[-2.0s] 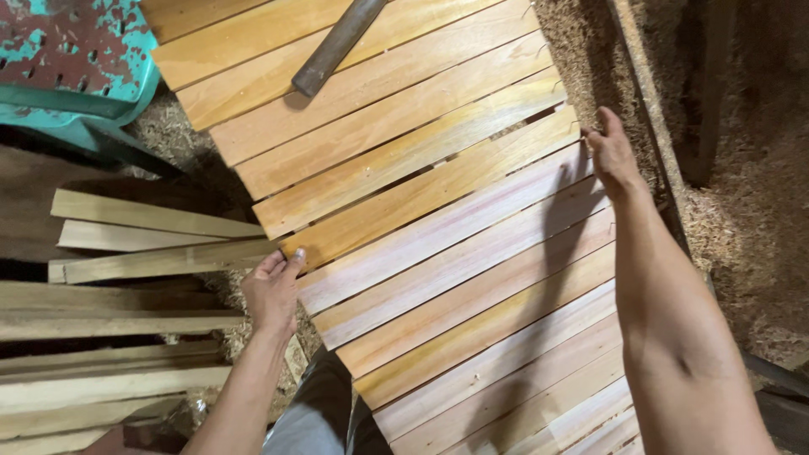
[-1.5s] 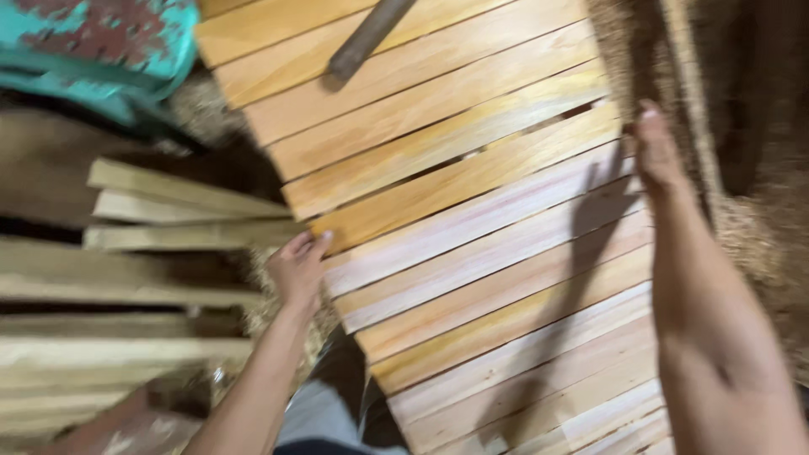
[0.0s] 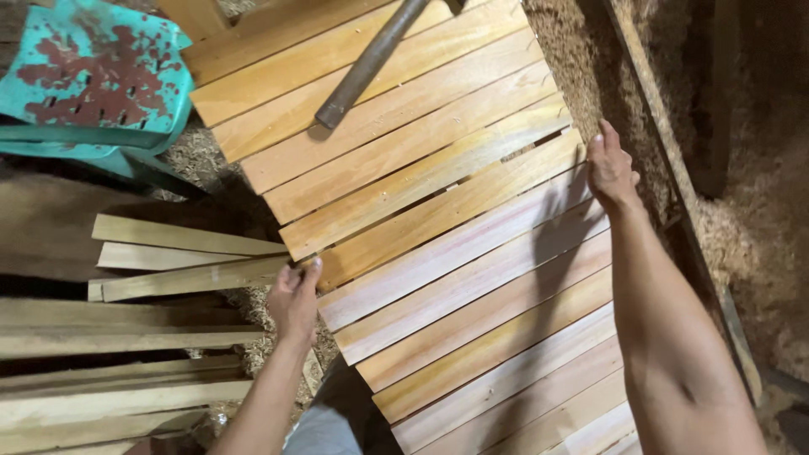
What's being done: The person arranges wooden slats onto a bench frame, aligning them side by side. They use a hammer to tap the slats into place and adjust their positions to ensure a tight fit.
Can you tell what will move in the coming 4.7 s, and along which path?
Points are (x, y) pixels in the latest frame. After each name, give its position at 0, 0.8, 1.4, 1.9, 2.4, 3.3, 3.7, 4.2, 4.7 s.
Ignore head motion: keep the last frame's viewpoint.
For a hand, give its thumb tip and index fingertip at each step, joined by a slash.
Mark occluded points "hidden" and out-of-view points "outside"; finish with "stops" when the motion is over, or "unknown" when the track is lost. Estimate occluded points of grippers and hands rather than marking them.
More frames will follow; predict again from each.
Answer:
claw hammer: (382, 48) (382, 48) (382, 48) (382, 48) (382, 48) (444, 192) (490, 302) (497, 333) (502, 330)
left hand: (317, 267)/(311, 266) (297, 250)/(300, 252) (299, 250)/(295, 251) (304, 245)/(296, 248) (290, 181)/(271, 167) (385, 266)/(370, 245) (424, 343)/(422, 317) (440, 359)/(440, 336) (450, 373)/(466, 341)
right hand: (594, 132)/(606, 117) (588, 131)/(591, 100) (591, 133)/(593, 106) (579, 117)/(588, 99) (509, 76)/(511, 71) (468, 247)/(475, 236) (512, 363)/(527, 354) outside/(559, 445) outside

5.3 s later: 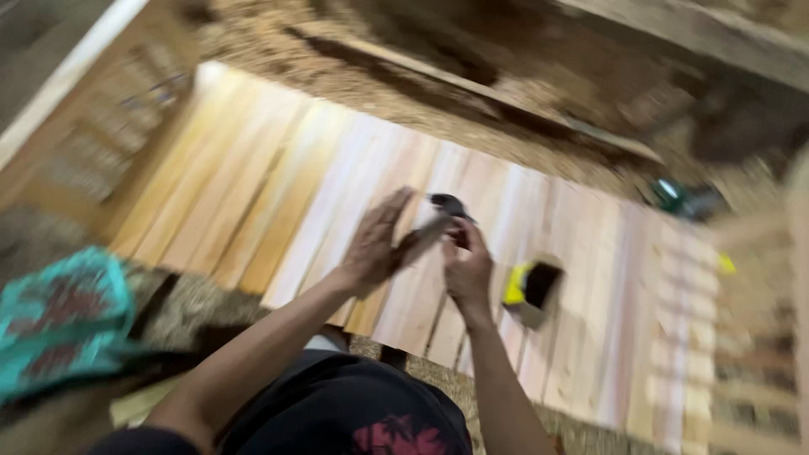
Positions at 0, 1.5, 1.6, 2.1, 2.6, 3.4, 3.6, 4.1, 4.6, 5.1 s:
left hand: (416, 238)/(406, 190) (205, 260)/(171, 282) (211, 266)/(194, 285) (225, 278)/(220, 285) (221, 278)/(218, 283) (225, 287)/(226, 290) (226, 287)/(226, 291) (227, 283)/(228, 288) (204, 279)/(211, 287) (203, 279)/(203, 283)
right hand: (449, 238)/(455, 219) (316, 94)/(316, 78) (319, 86)/(318, 72) (314, 79)/(318, 79) (323, 85)/(323, 78) (317, 79)/(325, 84) (318, 76)/(324, 82) (308, 74)/(318, 84) (299, 68)/(307, 71) (286, 58)/(298, 73)

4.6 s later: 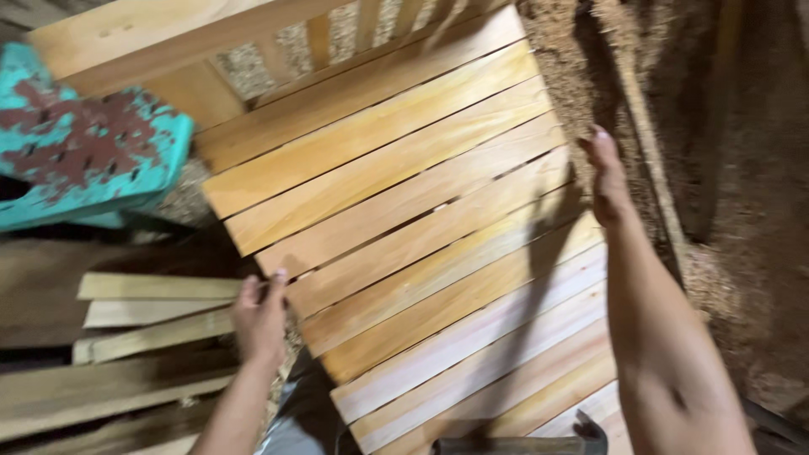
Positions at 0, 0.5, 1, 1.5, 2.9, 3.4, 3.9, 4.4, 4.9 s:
left hand: (281, 273)/(279, 281) (278, 265)/(273, 264) (281, 265)/(279, 260) (255, 244)/(254, 240) (232, 198)/(236, 195) (234, 197)/(239, 193) (252, 223)/(252, 215) (253, 223)/(254, 216) (236, 207)/(241, 206)
right hand: (600, 134)/(592, 122) (605, 114)/(581, 115) (601, 111)/(578, 114) (595, 93)/(580, 89) (569, 48)/(555, 54) (565, 31)/(551, 39) (575, 64)/(566, 62) (575, 60)/(565, 63) (563, 44)/(556, 45)

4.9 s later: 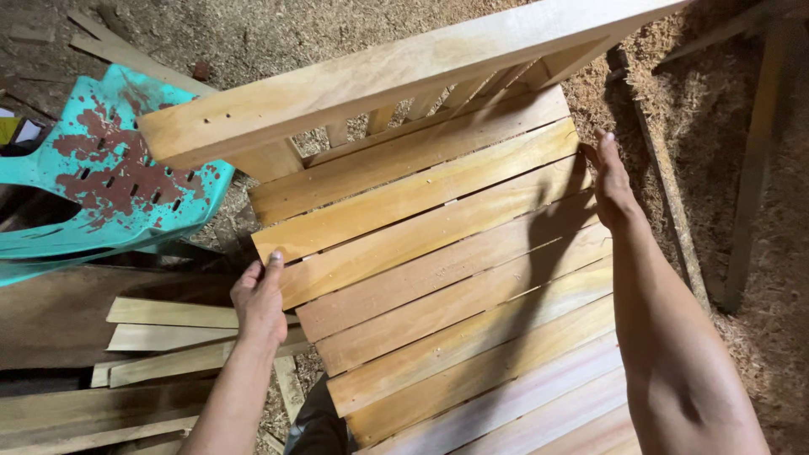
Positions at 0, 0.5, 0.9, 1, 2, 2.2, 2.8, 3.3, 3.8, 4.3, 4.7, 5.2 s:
left hand: (276, 256)/(279, 253) (289, 263)/(256, 243) (386, 291)/(369, 252) (405, 317)/(388, 271) outside outside outside outside outside outside outside outside
right hand: (612, 133)/(601, 127) (596, 168)/(599, 156) (574, 281)/(563, 256) (563, 339)/(560, 309) outside outside outside outside outside outside outside outside

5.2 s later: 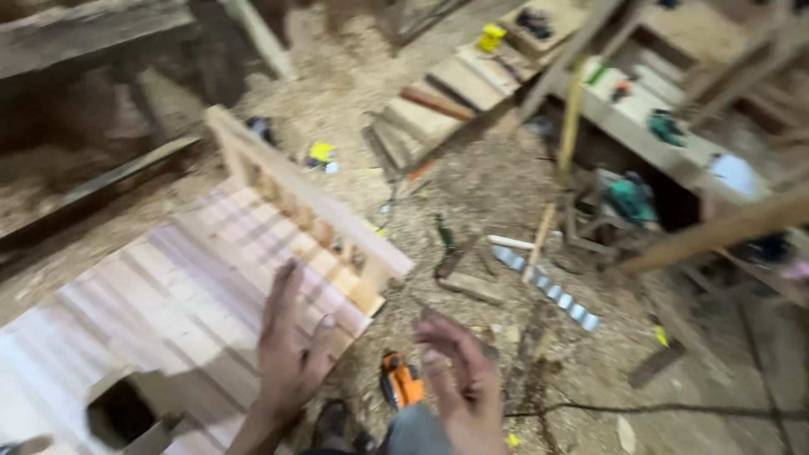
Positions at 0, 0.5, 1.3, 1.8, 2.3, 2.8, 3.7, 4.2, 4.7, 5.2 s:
left hand: (325, 321)/(293, 272) (324, 287)/(292, 244) (388, 175)/(355, 156) (400, 137)/(365, 122) (296, 99)/(260, 94) (223, 73)/(185, 70) (126, 58)/(104, 69) outside outside outside
right hand: (426, 356)/(429, 325) (427, 293)/(427, 267) (498, 154)/(482, 137) (482, 95)/(462, 82) (351, 45)/(332, 38) outside outside outside outside outside

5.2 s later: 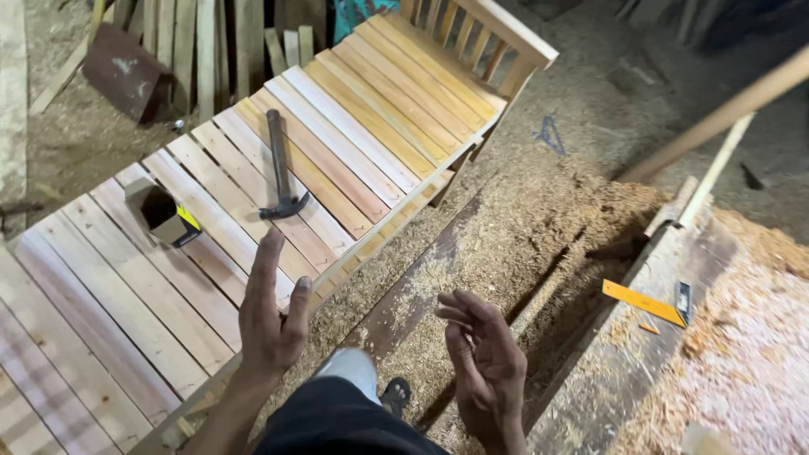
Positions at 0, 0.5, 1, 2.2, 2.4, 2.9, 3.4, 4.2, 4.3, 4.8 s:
left hand: (303, 280)/(271, 233) (342, 185)/(317, 147) (367, 141)/(345, 107) (408, 72)/(385, 46) (398, 70)/(379, 47) (359, 63)/(344, 38) (351, 64)/(339, 55) (343, 65)/(337, 59) (343, 66)/(336, 58) (335, 65)/(324, 60)
right hand: (456, 324)/(458, 290) (468, 207)/(466, 185) (474, 150)/(472, 136) (494, 145)/(495, 141) (489, 162)/(485, 162) (488, 171)/(486, 176) (492, 164)/(471, 179) (490, 156)/(468, 176) (490, 156)/(469, 176) (484, 172)/(467, 191)

